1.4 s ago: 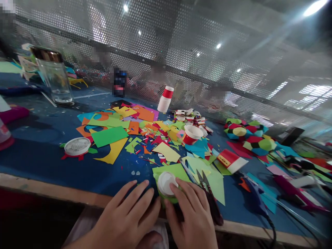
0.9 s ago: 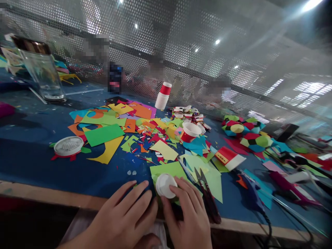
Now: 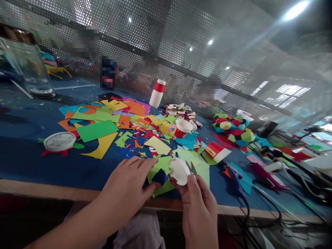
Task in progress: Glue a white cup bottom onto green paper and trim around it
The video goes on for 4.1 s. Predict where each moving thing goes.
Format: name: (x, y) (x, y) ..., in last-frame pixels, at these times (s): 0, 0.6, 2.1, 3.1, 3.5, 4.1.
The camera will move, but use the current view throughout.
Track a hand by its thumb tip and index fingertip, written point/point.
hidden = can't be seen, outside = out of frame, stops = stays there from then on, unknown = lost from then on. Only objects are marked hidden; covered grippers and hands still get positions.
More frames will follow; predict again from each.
white paper cup bottom: (179, 172) (178, 175) (167, 173) (170, 180) (171, 177) (171, 183)
small green paper cutout with drawn eyes: hidden (153, 166) hidden (176, 170) (172, 163) (174, 168)
small blue paper piece: (160, 177) hidden hidden (170, 174) (169, 173) (170, 179)
left hand: (152, 178)/(158, 163) (150, 168)/(139, 173) (153, 172)/(161, 174) (147, 191)/(168, 177) (151, 197)/(166, 182) (162, 240)/(165, 187)
right hand: (187, 173)/(180, 175) (193, 175)/(189, 175) (164, 186)/(179, 169) (175, 193)/(178, 172) (182, 173)/(172, 165) (178, 188)/(172, 171)

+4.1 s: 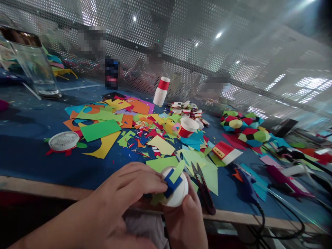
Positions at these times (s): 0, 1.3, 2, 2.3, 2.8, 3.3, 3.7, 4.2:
white paper cup bottom: (174, 187) (163, 180) (159, 180) (158, 180) (161, 171) (161, 170) (159, 174) (160, 175)
small green paper cutout with drawn eyes: (177, 172) (163, 169) (158, 165) (155, 167) hidden hidden hidden hidden
left hand: outside/(167, 192) (156, 183)/(162, 169) (153, 180)/(154, 163) (156, 185)/(158, 167) (161, 168)/(159, 151) (160, 170)/(160, 159) (151, 170)/(158, 162) (148, 184)/(164, 156)
right hand: (182, 193)/(176, 174) (156, 191)/(174, 176) (154, 188)/(171, 175) (156, 188)/(168, 175) (175, 192)/(204, 172) (163, 195)/(160, 183) (158, 196)/(158, 182) (156, 199)/(160, 180)

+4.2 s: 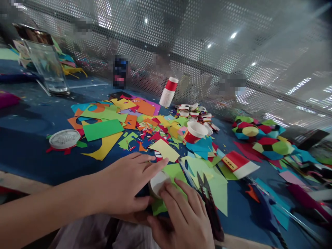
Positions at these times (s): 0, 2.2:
left hand: (146, 193)/(166, 163) (170, 218)/(177, 191)
right hand: (153, 211)/(159, 190) (296, 215)/(306, 224)

